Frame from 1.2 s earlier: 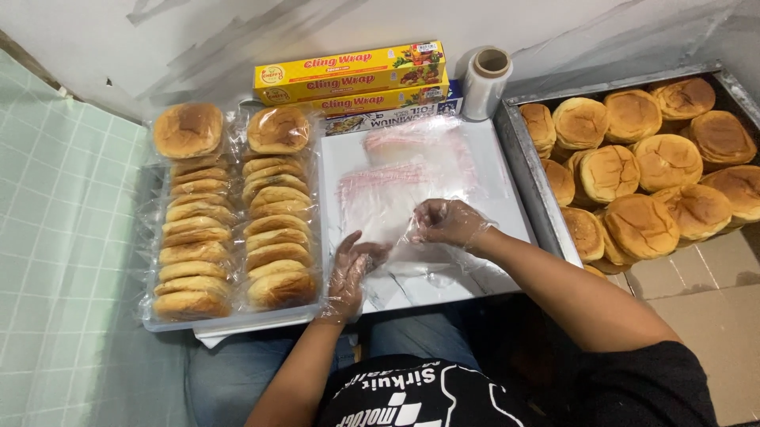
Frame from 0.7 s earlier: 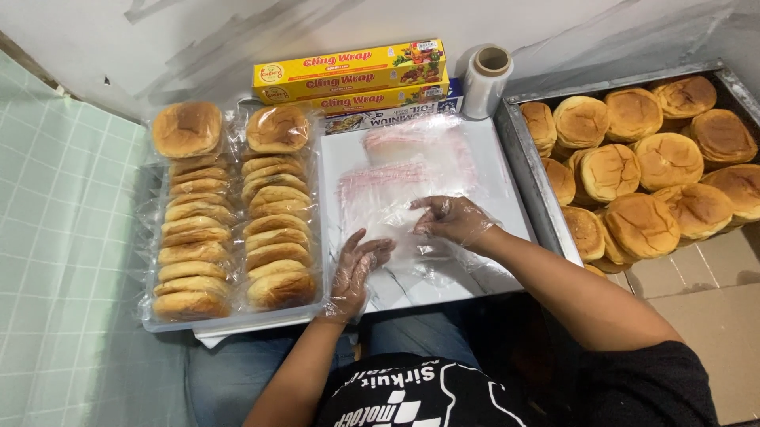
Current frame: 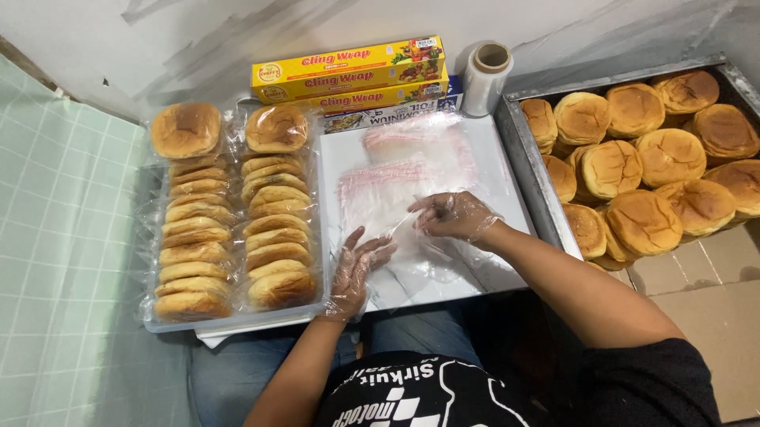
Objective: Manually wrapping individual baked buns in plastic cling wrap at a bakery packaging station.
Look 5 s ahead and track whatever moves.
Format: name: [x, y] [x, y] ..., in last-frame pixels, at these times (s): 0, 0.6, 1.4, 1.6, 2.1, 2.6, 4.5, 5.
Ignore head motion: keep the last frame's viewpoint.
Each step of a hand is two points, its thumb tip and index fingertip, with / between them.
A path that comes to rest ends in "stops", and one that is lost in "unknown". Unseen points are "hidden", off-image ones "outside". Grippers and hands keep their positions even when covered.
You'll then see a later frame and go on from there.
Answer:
clear plastic bag: [422, 248] [423, 247] [422, 248] [424, 248] [423, 247] [416, 247] [414, 232] [412, 229]
left hand: [365, 255]/[361, 224] [363, 255]/[359, 225] [363, 255]/[360, 225] [365, 256]/[361, 226] [365, 257]/[360, 224] [377, 267]/[404, 245] [428, 276]/[438, 249] [417, 270]/[428, 245]
right hand: [425, 230]/[410, 205] [422, 229]/[415, 193] [422, 229]/[412, 213] [423, 230]/[417, 217] [422, 231]/[414, 210] [440, 275]/[413, 245] [399, 256]/[372, 235] [405, 280]/[387, 262]

